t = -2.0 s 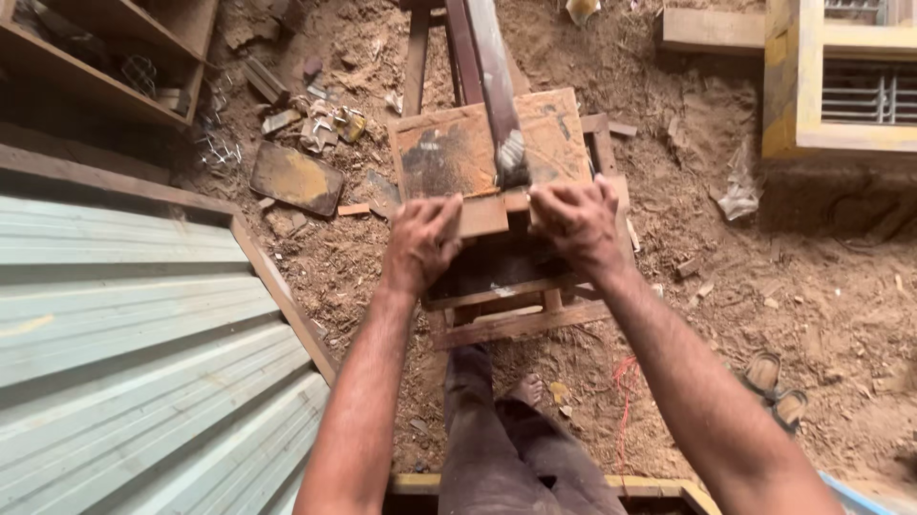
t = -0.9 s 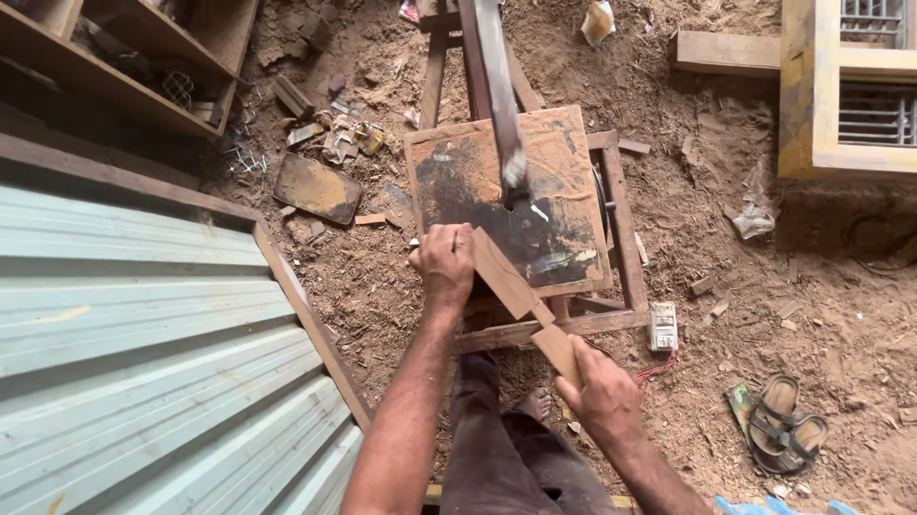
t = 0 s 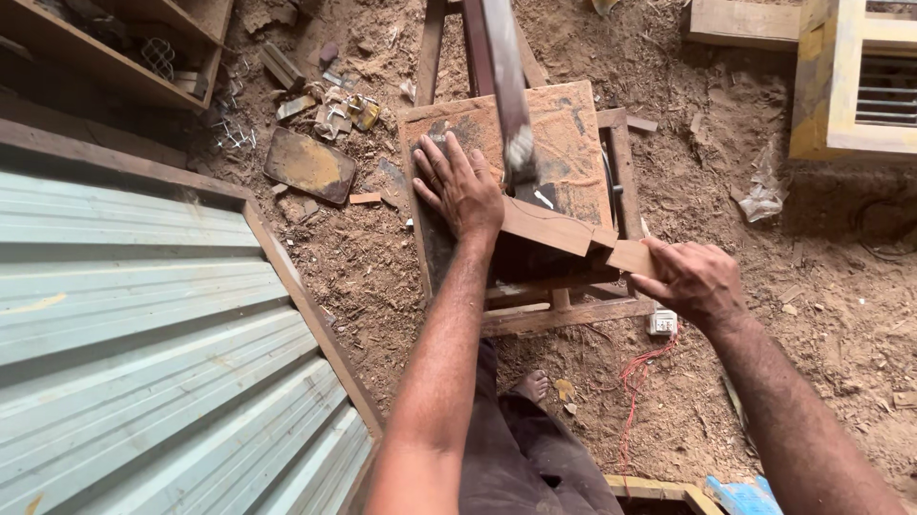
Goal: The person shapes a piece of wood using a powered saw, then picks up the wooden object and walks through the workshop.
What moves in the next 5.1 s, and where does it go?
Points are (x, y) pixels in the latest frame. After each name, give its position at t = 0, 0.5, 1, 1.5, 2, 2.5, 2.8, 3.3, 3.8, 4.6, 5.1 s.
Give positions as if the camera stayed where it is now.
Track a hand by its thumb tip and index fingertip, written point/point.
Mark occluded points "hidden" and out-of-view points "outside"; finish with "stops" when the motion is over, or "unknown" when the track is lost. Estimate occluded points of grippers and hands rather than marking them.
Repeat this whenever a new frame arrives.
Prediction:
notched wooden piece: (576, 236) (602, 214) (602, 213) (593, 209) (582, 211) (572, 215) (565, 218) (552, 224) (546, 231) (536, 235) (538, 232)
left hand: (474, 150)/(441, 130) (499, 126)/(464, 105) (503, 118)/(467, 97) (498, 109)/(464, 88) (495, 108)/(461, 83) (491, 109)/(458, 82) (488, 111)/(455, 83) (476, 120)/(451, 78) (476, 126)/(454, 80) (476, 121)/(457, 75) (465, 113)/(463, 59)
right hand: (633, 280)/(651, 238) (660, 259)/(679, 221) (654, 262)/(678, 227) (646, 257)/(670, 226) (632, 264)/(657, 232) (617, 274)/(645, 241) (610, 277)/(637, 245) (590, 286)/(622, 265) (579, 296)/(613, 271) (563, 302)/(601, 275) (563, 300)/(602, 279)

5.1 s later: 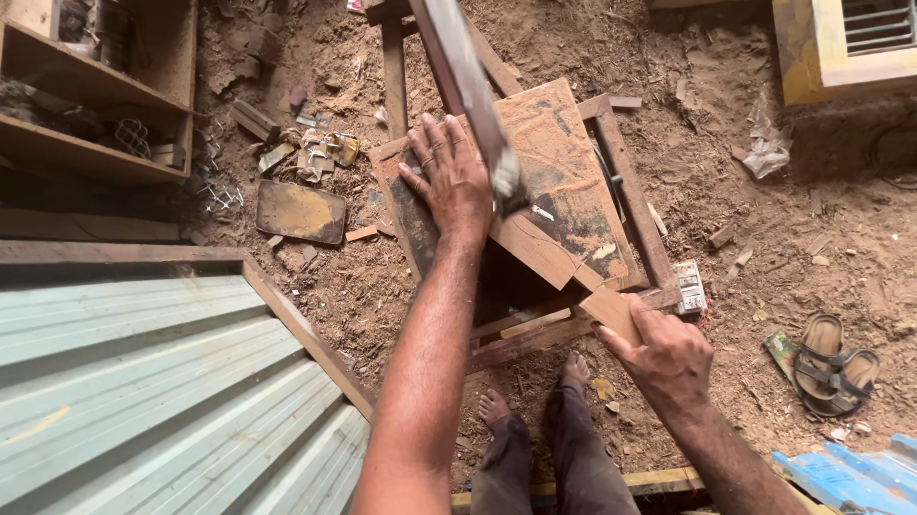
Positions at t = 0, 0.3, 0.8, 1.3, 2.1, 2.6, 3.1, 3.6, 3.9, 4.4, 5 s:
notched wooden piece: (559, 266) (557, 266) (553, 271) (550, 273) (543, 274) (531, 278) stops
left hand: (454, 159)/(441, 107) (484, 161)/(441, 121) (462, 157)/(441, 114) (461, 157)/(440, 114) (465, 159)/(439, 119) (438, 180)/(434, 115) (422, 185)/(441, 121) (425, 178)/(446, 122) (430, 184)/(441, 116) (458, 163)/(438, 112) (453, 164)/(443, 104)
right hand: (602, 332)/(638, 300) (600, 333)/(636, 301) (594, 339)/(630, 308) (590, 342)/(626, 312) (579, 342)/(616, 311) (564, 348)/(600, 317) (561, 344)/(595, 314) stops

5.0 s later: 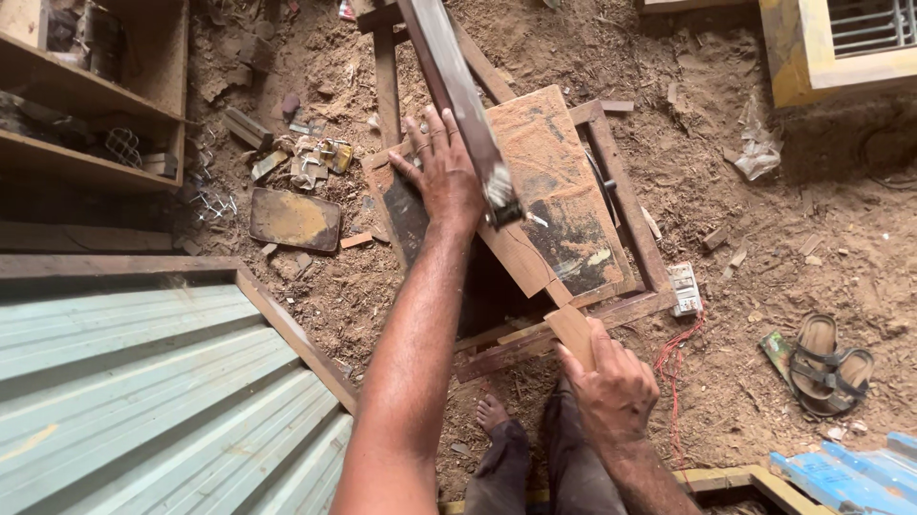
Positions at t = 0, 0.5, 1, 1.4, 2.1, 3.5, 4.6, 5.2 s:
left hand: (452, 168)/(441, 107) (443, 175)/(443, 108) (447, 166)/(442, 108) (455, 161)/(444, 107) (460, 158)/(445, 112) (444, 166)/(446, 107) (494, 135)/(455, 107) (493, 132)/(456, 109)
right hand: (560, 348)/(598, 319) (561, 350)/(599, 324) (574, 363)/(599, 310) (583, 359)/(598, 313) (580, 358)/(601, 309) (561, 363)/(573, 323) (549, 368)/(547, 353) (543, 362)/(555, 331)

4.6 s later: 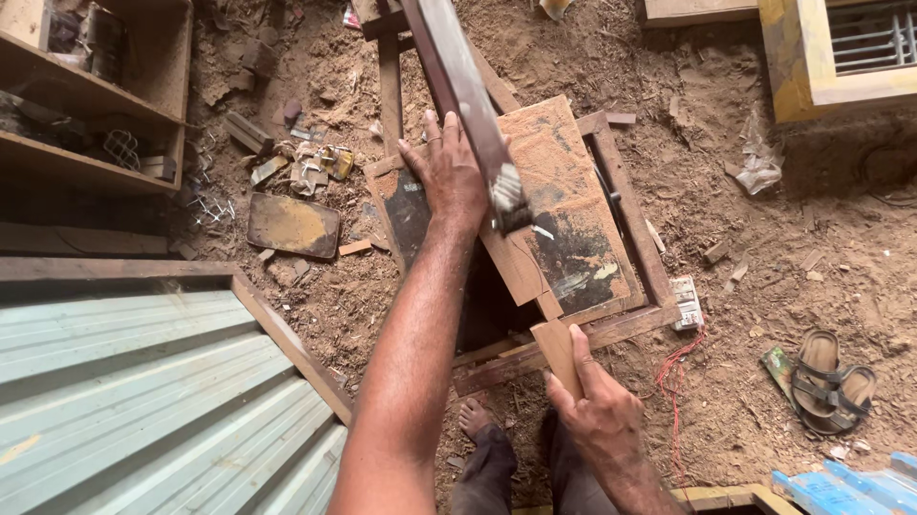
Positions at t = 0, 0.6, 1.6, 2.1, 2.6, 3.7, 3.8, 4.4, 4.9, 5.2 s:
notched wooden piece: (526, 285) (523, 283) (522, 271) (517, 262) (514, 260) (505, 259) (504, 259) (505, 258) (503, 266) (499, 267)
left hand: (502, 141)/(462, 112) (501, 138)/(464, 114) (497, 132)/(472, 124) (492, 134)/(472, 123) (491, 125)/(469, 110) (501, 112)/(480, 115) (503, 109)/(481, 127) (479, 126)/(477, 118) (480, 113)/(472, 102) (459, 109)/(438, 83)
right hand: (555, 380)/(554, 365) (550, 374)/(562, 342) (542, 370)/(576, 318) (536, 358)/(570, 311) (526, 356)/(565, 306) (507, 356)/(550, 311) (506, 357)/(547, 311) (509, 363)/(545, 312) (501, 196)/(498, 165) (488, 206)/(478, 168)

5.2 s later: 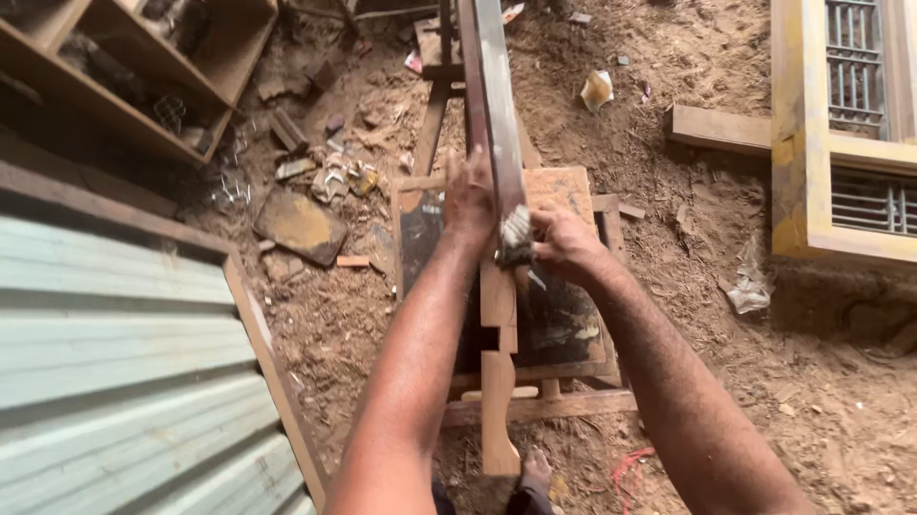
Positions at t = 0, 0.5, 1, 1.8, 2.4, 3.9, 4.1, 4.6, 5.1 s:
left hand: (503, 157)/(490, 130) (535, 392)/(470, 340) (508, 392)/(467, 339) (506, 388)/(468, 333) (504, 391)/(469, 334) (497, 389)/(464, 329) (493, 394)/(464, 332) (492, 391)/(462, 328) (488, 386)/(460, 323)
right hand: (504, 253)/(505, 215) (516, 245)/(522, 229) (531, 222)/(524, 228) (529, 222)/(525, 228) (533, 219)/(527, 224) (526, 228)/(528, 226) (536, 216)/(531, 219) stops

